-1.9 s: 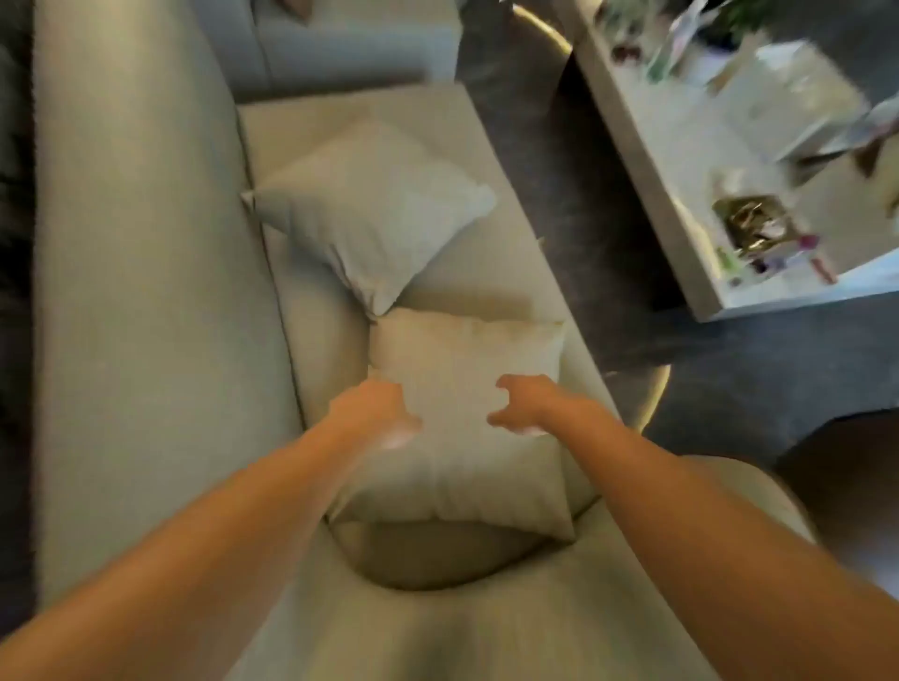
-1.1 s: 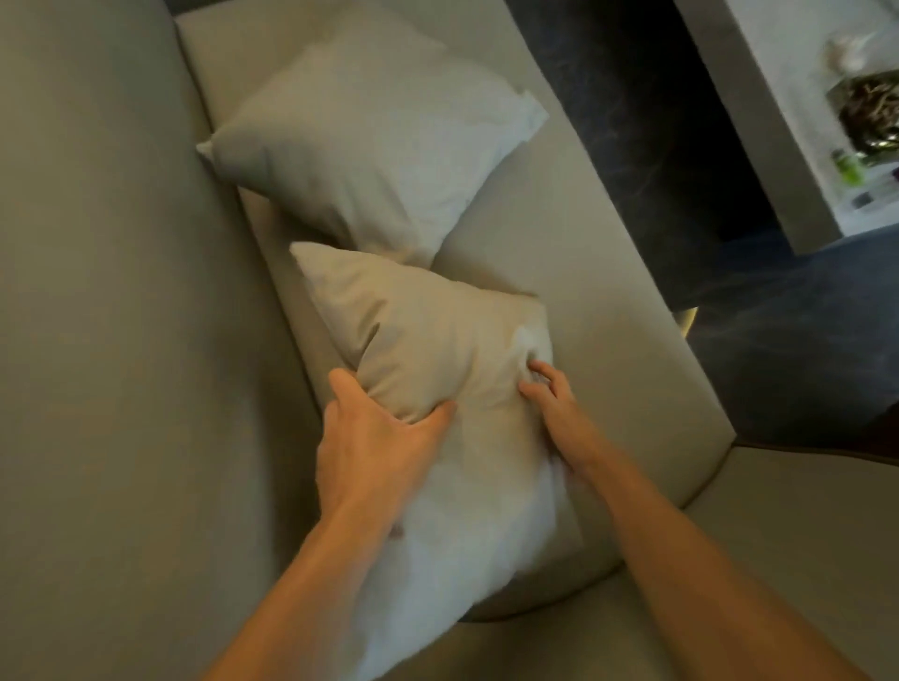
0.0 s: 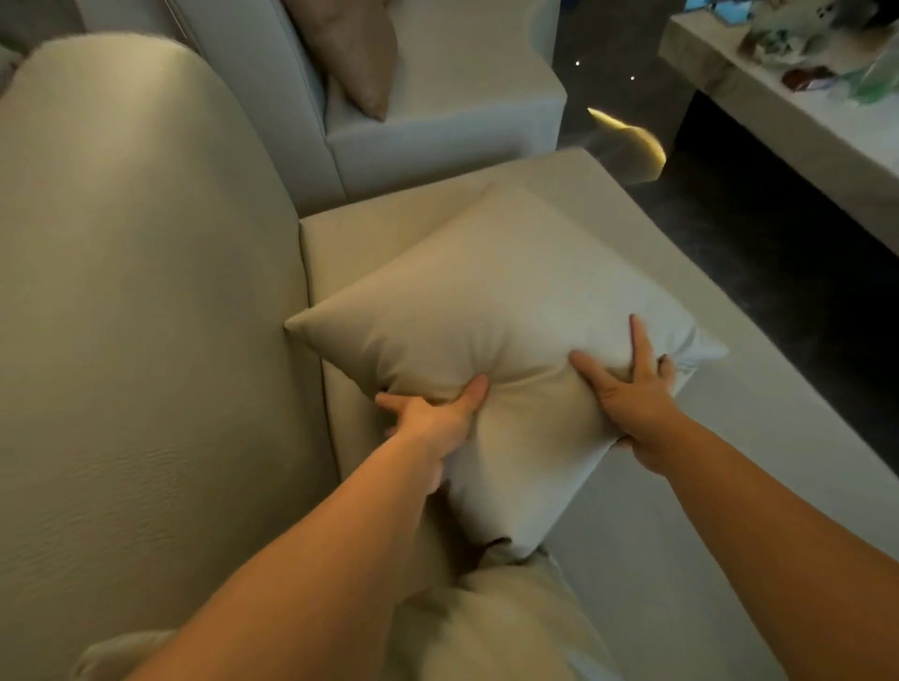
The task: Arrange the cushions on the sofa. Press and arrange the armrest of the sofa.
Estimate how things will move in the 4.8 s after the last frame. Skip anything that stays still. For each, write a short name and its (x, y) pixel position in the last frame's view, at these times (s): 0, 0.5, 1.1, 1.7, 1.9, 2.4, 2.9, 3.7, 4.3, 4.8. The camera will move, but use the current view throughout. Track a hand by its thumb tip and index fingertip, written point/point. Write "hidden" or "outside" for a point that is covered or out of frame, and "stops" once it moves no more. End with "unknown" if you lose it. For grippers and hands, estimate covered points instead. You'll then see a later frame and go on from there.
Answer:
light grey square cushion: (513, 344) (312, 142) (248, 182) stops
curved beige sofa section: (365, 435) (365, 435) (365, 435) (365, 435) (365, 435) outside outside outside (612, 586) (579, 553)
left hand: (485, 372)/(371, 402) (344, 111)/(226, 48) (132, 232)/(162, 213) unknown
right hand: (566, 355)/(628, 313) (412, 237)/(403, 265) (407, 422)/(414, 412) unknown

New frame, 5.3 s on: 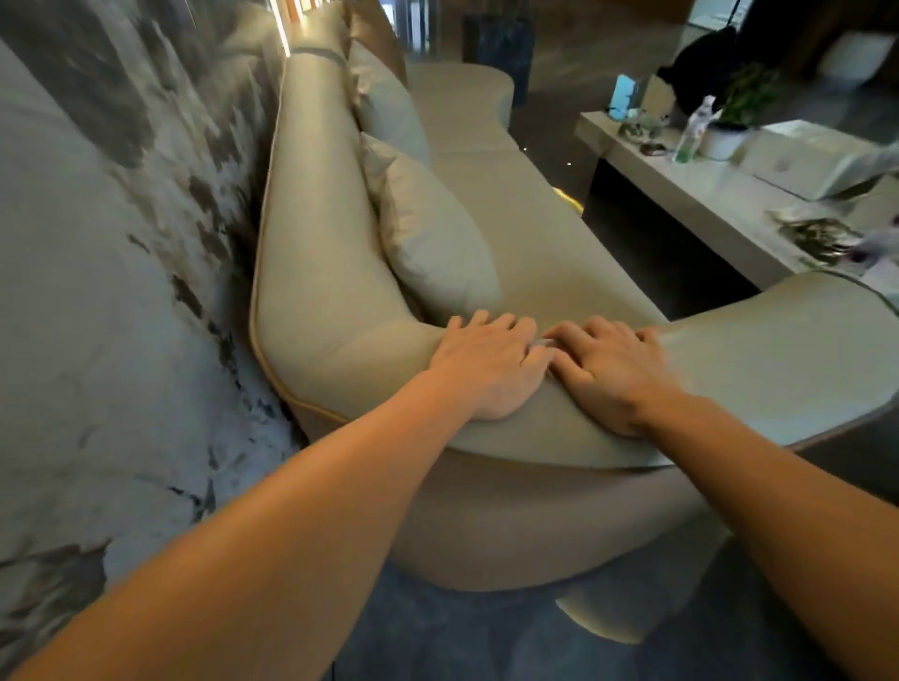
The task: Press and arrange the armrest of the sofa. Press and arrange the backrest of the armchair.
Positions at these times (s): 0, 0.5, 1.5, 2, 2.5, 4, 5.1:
curved beige sofa section: (520, 274) (525, 278) (557, 326) stops
left hand: (540, 346)/(522, 356) (507, 355)/(497, 357) unknown
right hand: (548, 347)/(543, 343) (522, 366)/(515, 349) unknown

